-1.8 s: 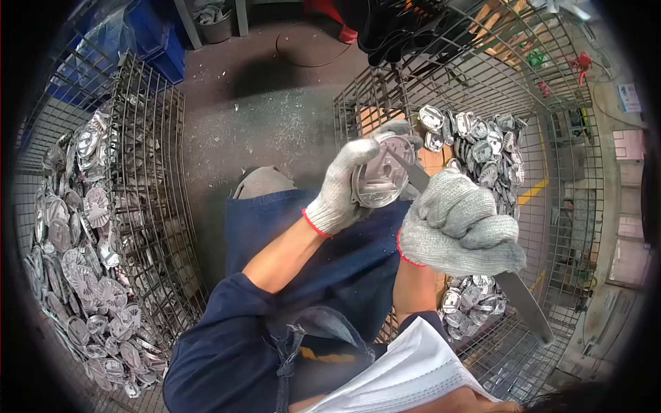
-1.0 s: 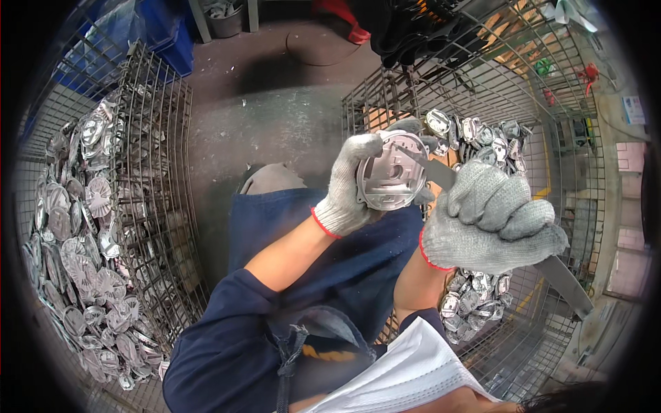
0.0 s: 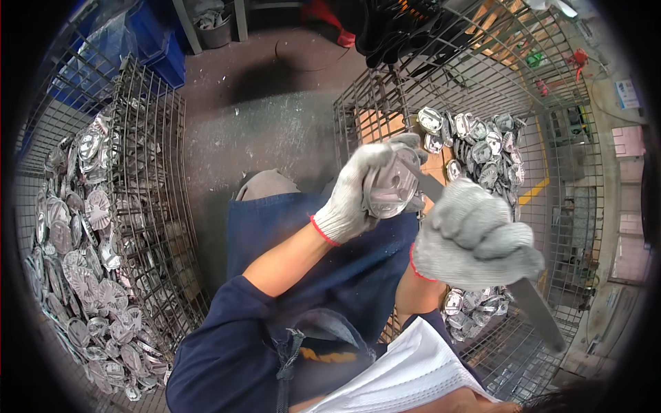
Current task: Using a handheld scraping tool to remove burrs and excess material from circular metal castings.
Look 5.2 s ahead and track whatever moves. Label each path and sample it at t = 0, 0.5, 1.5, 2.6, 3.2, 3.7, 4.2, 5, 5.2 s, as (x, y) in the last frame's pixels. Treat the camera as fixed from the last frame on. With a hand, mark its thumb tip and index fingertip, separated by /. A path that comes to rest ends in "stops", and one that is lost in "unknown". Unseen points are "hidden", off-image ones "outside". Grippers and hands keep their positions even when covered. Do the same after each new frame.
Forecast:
flat metal scraping file: (483, 240) (500, 222) (466, 222) (485, 232) (485, 212) (525, 250) (435, 246) hidden hidden
round metal casting: (393, 182) (386, 177) (381, 172) (383, 174) (381, 176) (388, 183) (314, 159) hidden hidden
left hand: (379, 141)/(410, 138) (365, 135)/(412, 129) (366, 139)/(399, 131) (354, 129)/(406, 129) (367, 142)/(403, 136) (354, 137)/(410, 133) (329, 181)/(328, 134) (138, 86)/(155, 76) (182, 61)/(213, 49)
right hand: (555, 251)/(490, 255) (556, 238)/(503, 236) (538, 230)/(474, 226) (537, 257)/(488, 246) (537, 184)/(483, 198) (560, 252)/(522, 256) (428, 243)/(429, 244) (439, 298)/(448, 304) (439, 293)/(443, 297)

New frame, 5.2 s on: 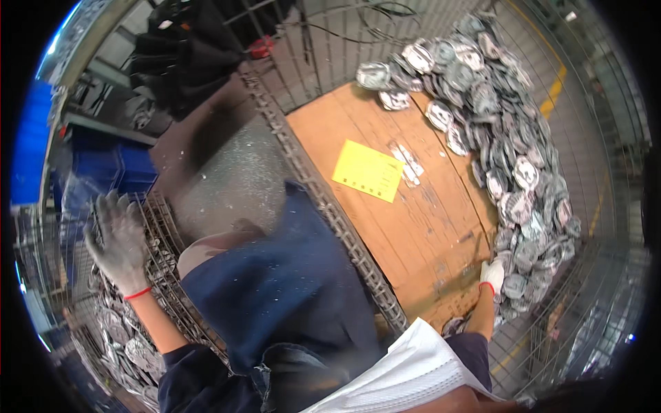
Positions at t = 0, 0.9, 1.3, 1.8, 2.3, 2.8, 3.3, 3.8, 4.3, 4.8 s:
flat metal scraping file: hidden (164, 337) (130, 323) (174, 333) (213, 357) (213, 349) (207, 340) (228, 352) (236, 355) (252, 396)
round metal casting: hidden (219, 219) (217, 234) (253, 234) (229, 247) (247, 234) (245, 239) (221, 250) (234, 243) (236, 238)
left hand: (86, 227)/(103, 195) (169, 190)/(208, 154) (176, 191)/(209, 171) (215, 190)/(269, 176) (194, 197)/(223, 192) (212, 189)/(257, 176) (207, 195)/(259, 178) (186, 203)/(224, 195) (196, 199)/(250, 183) (199, 195)/(252, 178)

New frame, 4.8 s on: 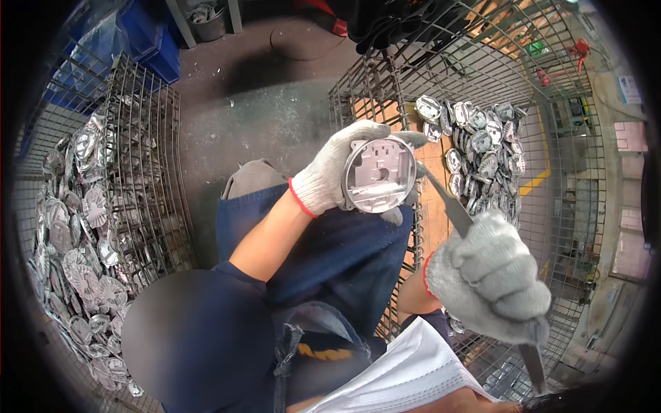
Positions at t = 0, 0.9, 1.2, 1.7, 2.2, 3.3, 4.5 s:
flat metal scraping file: (491, 268) (483, 253) (485, 241) (463, 243) (487, 283) (470, 233) (458, 249)
left hand: (380, 125)/(423, 142) (380, 124)/(417, 139) (368, 121)/(421, 136) (382, 132)/(419, 145) (370, 118)/(418, 136) (389, 138)/(423, 150) (379, 125)/(414, 135)
right hand: (545, 326)/(492, 300) (536, 279)/(477, 265) (551, 283)/(491, 269) (521, 271)/(455, 249) (535, 332)/(485, 308) (531, 266)/(467, 262) (515, 287)/(448, 266)

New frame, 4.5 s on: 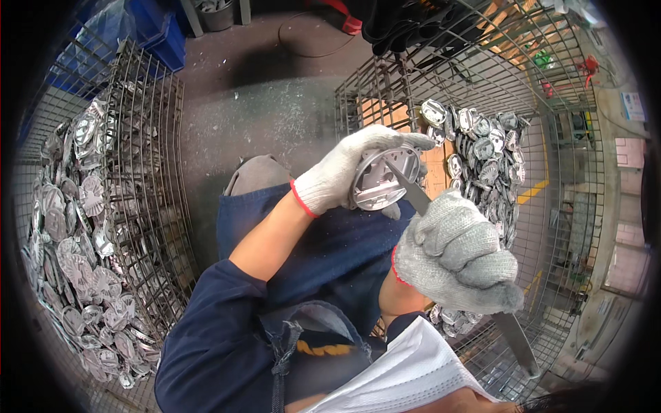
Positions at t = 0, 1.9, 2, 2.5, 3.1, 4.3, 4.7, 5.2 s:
flat metal scraping file: (467, 258) hidden hidden hidden (485, 191) (505, 236) (513, 263) (494, 234)
round metal casting: hidden hidden hidden hidden (457, 177) (395, 162) (389, 153) (390, 157)
left hand: (393, 129)/(425, 141) (145, 113)/(163, 103) (138, 107)/(154, 97) (95, 101)/(137, 61) (444, 199)/(448, 151) (366, 109)/(420, 118) (378, 114)/(414, 113) (366, 109)/(415, 110)
right hand: (518, 298)/(456, 275) (407, 323)/(415, 333) (413, 322)/(420, 332) (427, 335)/(424, 345) (456, 190)/(455, 182) (564, 270)/(501, 252) (567, 308)/(515, 289) (553, 276)/(496, 255)

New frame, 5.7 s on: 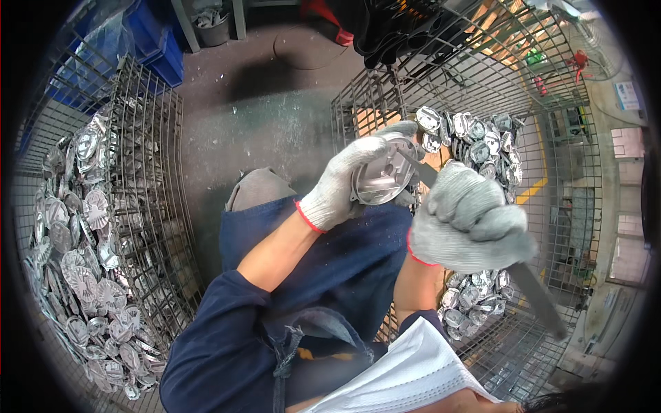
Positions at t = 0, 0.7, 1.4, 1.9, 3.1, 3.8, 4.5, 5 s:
flat metal scraping file: (482, 227) (479, 236) (485, 236) (484, 244) (485, 236) (465, 239) (495, 264) (477, 229)
left hand: (376, 137)/(408, 129) (359, 130)/(394, 125) (373, 133)/(405, 128) (362, 126)/(397, 124) (368, 130)/(405, 130) (376, 135)/(409, 133) (357, 120)/(397, 119) (367, 132)/(400, 132)
right hand: (538, 261)/(475, 242) (545, 274)/(484, 258) (541, 272)/(481, 258) (537, 274)/(480, 261) (546, 271)/(487, 258) (522, 295)/(464, 259) (547, 322)/(498, 295) (530, 267)/(468, 244)

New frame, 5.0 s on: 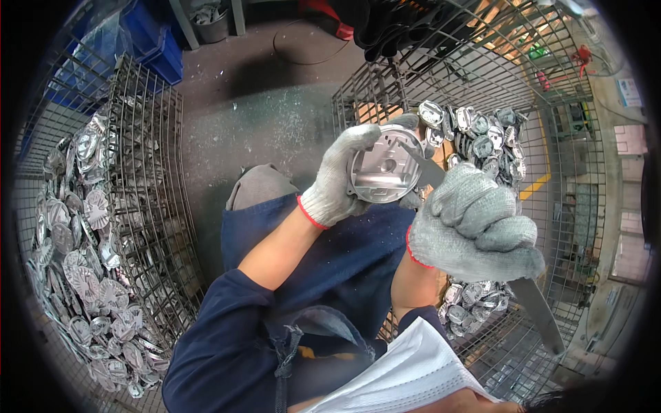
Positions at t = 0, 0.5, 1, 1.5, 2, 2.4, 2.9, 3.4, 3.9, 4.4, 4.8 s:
flat metal scraping file: (485, 229) (463, 239) (506, 231) (488, 226) (505, 232) (498, 278) (437, 271) (448, 258) (465, 236) (492, 196) (387, 195)
round metal casting: (385, 165) (387, 174) (391, 171) (386, 172) (394, 189) (392, 190) (284, 121) hidden hidden hidden hidden
round metal casting: hidden hidden hidden hidden hidden hidden hidden hidden (437, 328) (458, 160) (351, 142)
left hand: (370, 126)/(404, 126) (392, 142)/(420, 139) (371, 127)/(413, 127) (377, 139)/(413, 137) (400, 164)/(424, 160) (374, 143)/(430, 155) (306, 139)/(304, 115) (60, 148)/(73, 125) (98, 103)/(148, 47) (382, 119)/(426, 127) (290, 98)/(360, 86)
right hand: (539, 270)/(476, 245) (539, 246)/(479, 238) (554, 264)/(500, 251) (540, 253)/(484, 239) (543, 235)/(503, 235) (535, 289)/(499, 289) (434, 265)/(430, 269) (424, 335)/(430, 346) (446, 325)/(443, 335) (477, 188)/(479, 208) (374, 174)/(367, 194)

